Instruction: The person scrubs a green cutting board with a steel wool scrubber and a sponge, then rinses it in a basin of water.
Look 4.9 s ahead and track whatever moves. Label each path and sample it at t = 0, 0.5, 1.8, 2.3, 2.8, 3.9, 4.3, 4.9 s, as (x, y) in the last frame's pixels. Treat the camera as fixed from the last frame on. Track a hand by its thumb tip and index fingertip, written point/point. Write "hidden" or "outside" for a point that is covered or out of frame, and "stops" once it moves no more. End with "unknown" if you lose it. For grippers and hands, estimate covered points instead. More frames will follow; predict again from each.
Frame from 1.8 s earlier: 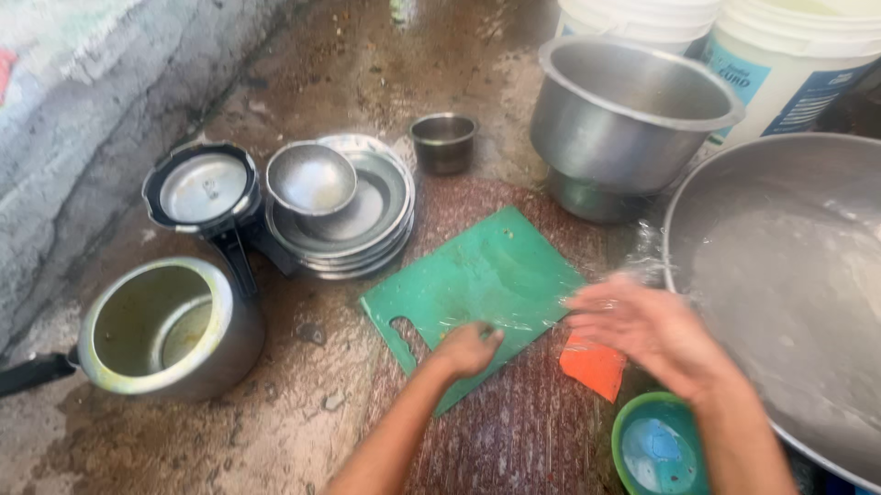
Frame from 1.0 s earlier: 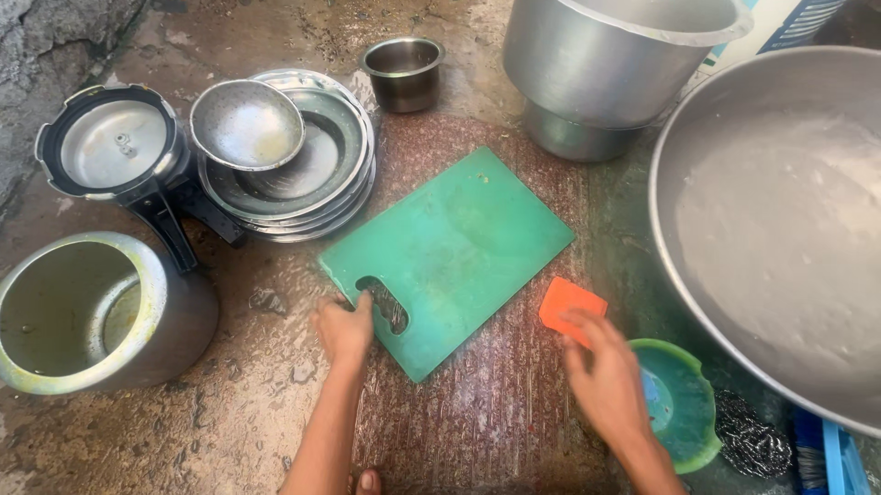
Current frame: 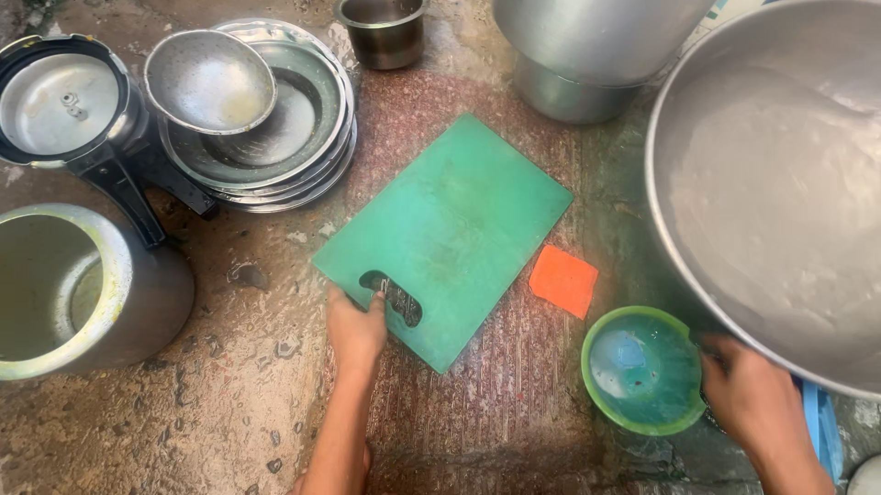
green cutting board: (445, 241) (447, 253) (438, 257) (438, 257) (438, 257) (434, 260) (455, 275) (451, 266)
steel wool scrubber: (759, 395) (765, 388) (646, 369) (613, 347) (563, 274) (404, 202) (456, 304) (417, 260)
left hand: (376, 294)/(345, 281) (410, 314)/(337, 268) (449, 362)/(376, 285) (450, 359)/(375, 285) (451, 363)/(376, 286) (453, 375)/(363, 294) (416, 386)/(372, 269) (419, 388)/(369, 270)
right hand: (703, 358)/(707, 339) (751, 407)/(788, 373) (667, 336)/(650, 355) (604, 376)/(627, 340) (561, 293)/(579, 252) (408, 224)/(402, 203) (464, 325)/(453, 304) (434, 282)/(421, 264)

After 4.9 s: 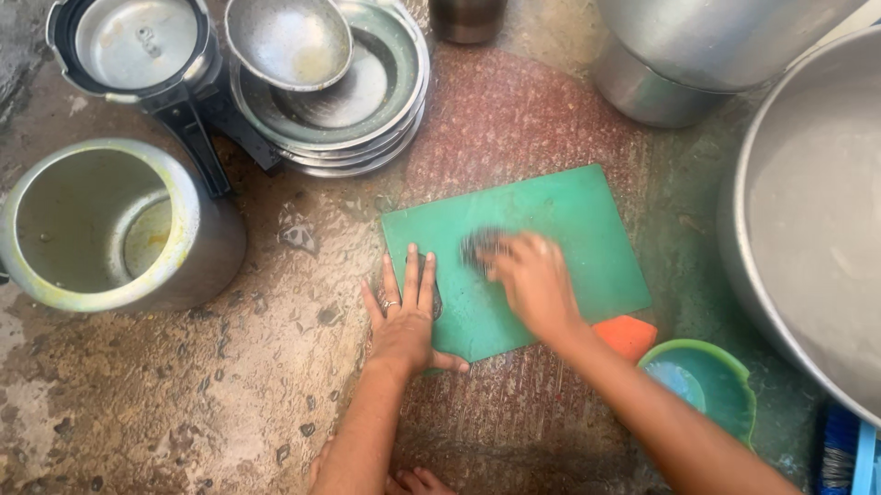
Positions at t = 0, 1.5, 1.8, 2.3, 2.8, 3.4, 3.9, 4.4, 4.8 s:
steel wool scrubber: (482, 250) (478, 262) (459, 278) (462, 310) (455, 258) (463, 218) (495, 206) (531, 251) (442, 232)
left hand: (465, 380)/(427, 253) (451, 320)/(429, 249) (457, 325)/(442, 253) (457, 336)/(430, 258) (457, 335)/(433, 260) (457, 326)/(431, 256) (455, 331)/(435, 259) stops
right hand: (493, 275)/(482, 255) (478, 290)/(473, 257) (466, 297)/(454, 278) (473, 324)/(460, 303) (460, 279)/(450, 260) (468, 237)/(461, 220) (501, 221)/(496, 205) (535, 269)/(529, 255) (453, 248)/(451, 226)

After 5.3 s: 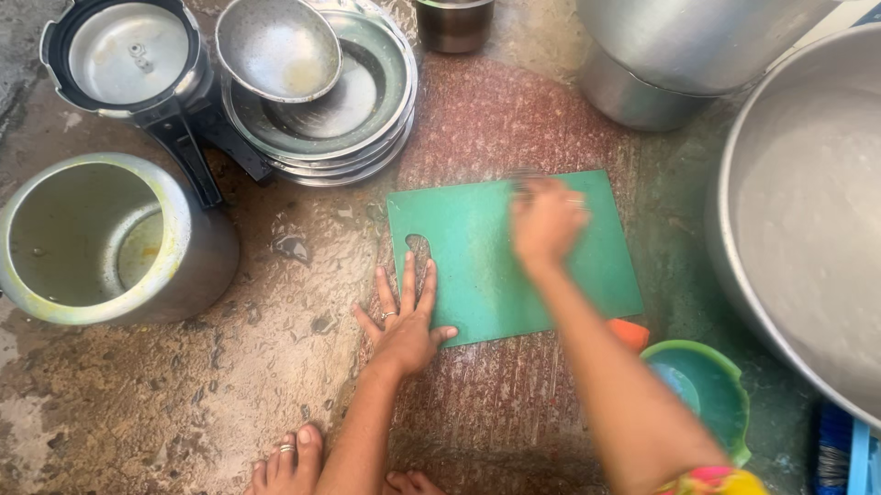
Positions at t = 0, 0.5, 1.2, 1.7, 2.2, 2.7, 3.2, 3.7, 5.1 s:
steel wool scrubber: (527, 186) (581, 180) (570, 196) (474, 271) (479, 266) (548, 195) (579, 177) (429, 197) (600, 277)
right hand: (524, 200)/(533, 184) (573, 190)/(579, 172) (566, 209)/(570, 191) (477, 295)/(475, 270) (476, 294)/(479, 272) (543, 211)/(552, 196) (562, 187)/(569, 169) (433, 216)/(426, 197) (590, 292)/(596, 275)

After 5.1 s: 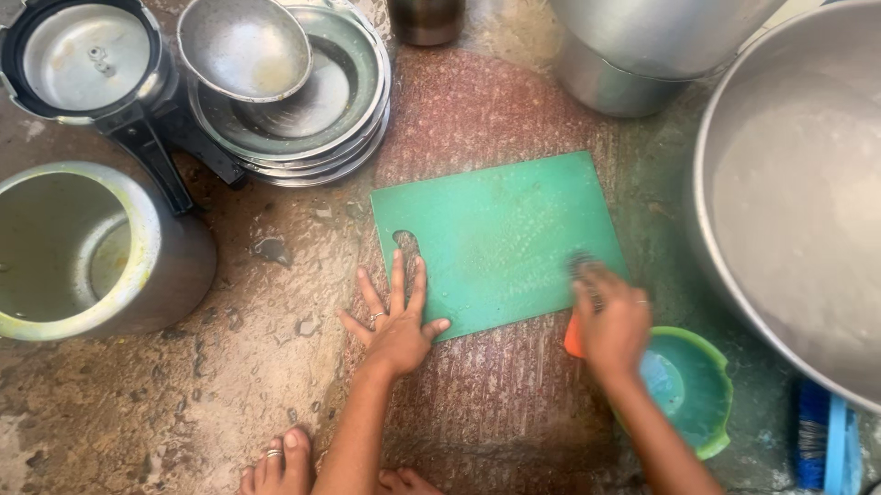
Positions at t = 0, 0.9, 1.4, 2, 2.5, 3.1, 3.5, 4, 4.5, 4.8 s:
steel wool scrubber: (584, 268) (632, 273) (504, 196) (489, 235) (480, 257) (497, 248) (507, 174) (496, 179) (505, 178) (504, 220)
left hand: (444, 320)/(416, 259) (450, 325)/(420, 261) (449, 326)/(419, 261) (412, 321)/(417, 255) (447, 313)/(463, 266) (454, 315)/(465, 265) (457, 313)/(466, 266) (447, 310)/(463, 262) stops
right hand: (574, 284)/(580, 267) (618, 279)/(623, 264) (506, 214)/(501, 204) (485, 252)/(478, 234) (486, 277)/(480, 258) (501, 261)/(497, 246) (508, 191)/(505, 179) (502, 190)/(499, 179) (503, 190)/(501, 181) (510, 239)/(504, 224)

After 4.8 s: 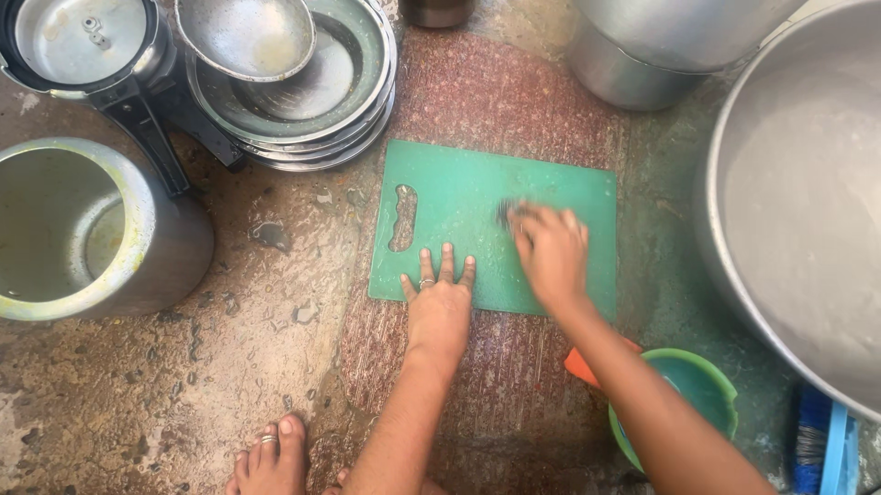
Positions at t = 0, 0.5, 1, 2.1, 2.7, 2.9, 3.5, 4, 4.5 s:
steel wool scrubber: (511, 213) (564, 181) (602, 186) (456, 206) (465, 203) (461, 205) (463, 198) (458, 191) (456, 190)
left hand: (447, 305)/(468, 256) (447, 308)/(469, 257) (448, 308)/(471, 255) (446, 307)/(472, 269) (447, 309)/(473, 269) (443, 304)/(470, 265) (415, 307)/(455, 261) (419, 311)/(453, 271) (422, 307)/(454, 270)
right hand: (516, 233)/(511, 218) (566, 197)/(568, 188) (591, 195)/(594, 181) (463, 218)/(456, 209) (471, 212)/(465, 204) (472, 221)/(465, 210) (469, 208)/(462, 197) (466, 202)/(467, 196) (464, 202)/(462, 194)

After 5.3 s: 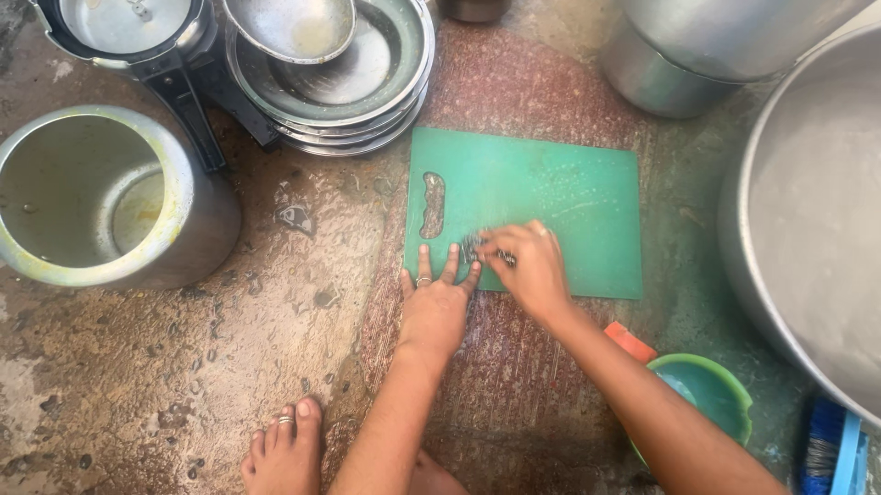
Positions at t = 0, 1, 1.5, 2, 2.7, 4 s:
steel wool scrubber: (476, 249) (464, 210) (463, 211) (459, 209) (413, 216) (434, 190)
right hand: (486, 252)/(485, 248) (474, 215)/(471, 216) (466, 218)/(462, 215) (464, 214)/(459, 212) (410, 236)/(401, 230) (440, 201)/(436, 193)

